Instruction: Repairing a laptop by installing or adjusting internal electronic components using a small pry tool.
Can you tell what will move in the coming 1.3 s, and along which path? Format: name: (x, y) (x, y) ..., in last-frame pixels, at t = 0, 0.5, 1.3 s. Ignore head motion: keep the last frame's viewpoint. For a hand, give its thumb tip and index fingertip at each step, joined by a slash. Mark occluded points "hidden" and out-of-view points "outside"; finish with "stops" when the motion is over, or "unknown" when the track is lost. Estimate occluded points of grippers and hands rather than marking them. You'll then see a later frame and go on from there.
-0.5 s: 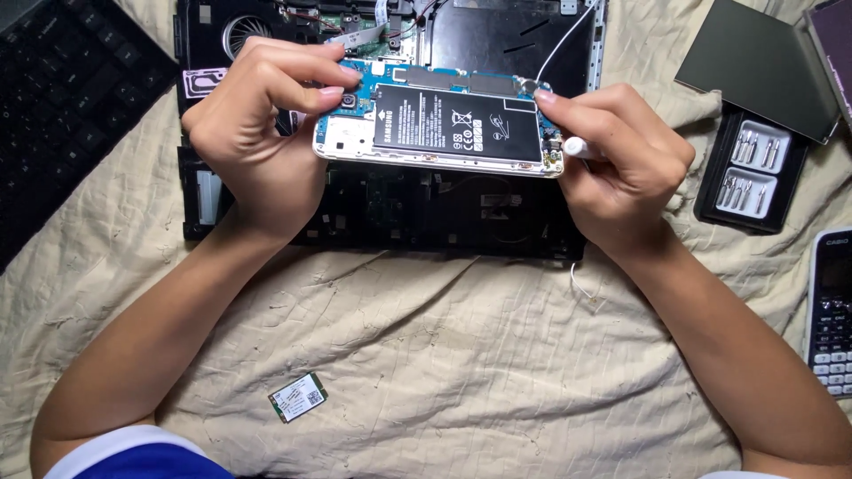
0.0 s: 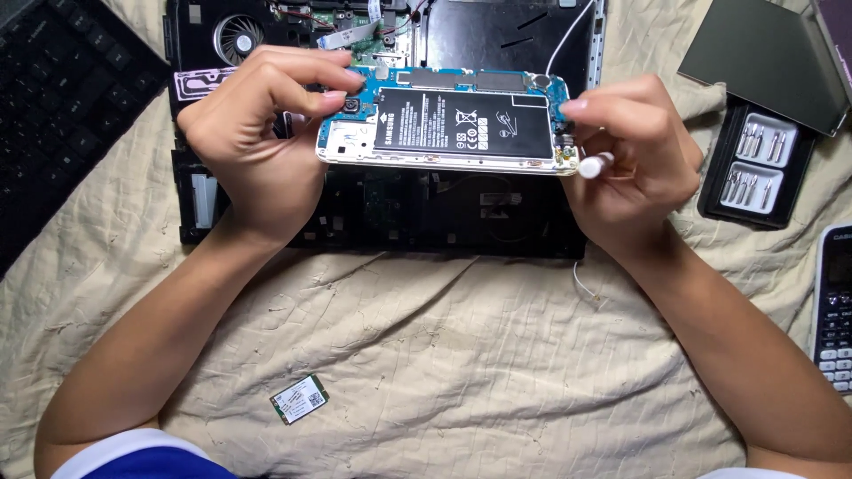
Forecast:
small silver screwdriver: (594, 165) (601, 157) (608, 143)
left hand: (359, 74)/(332, 115) (344, 69)/(330, 117) (342, 84)/(327, 127)
right hand: (559, 119)/(578, 110) (599, 119)/(566, 122) (600, 110)/(582, 93)

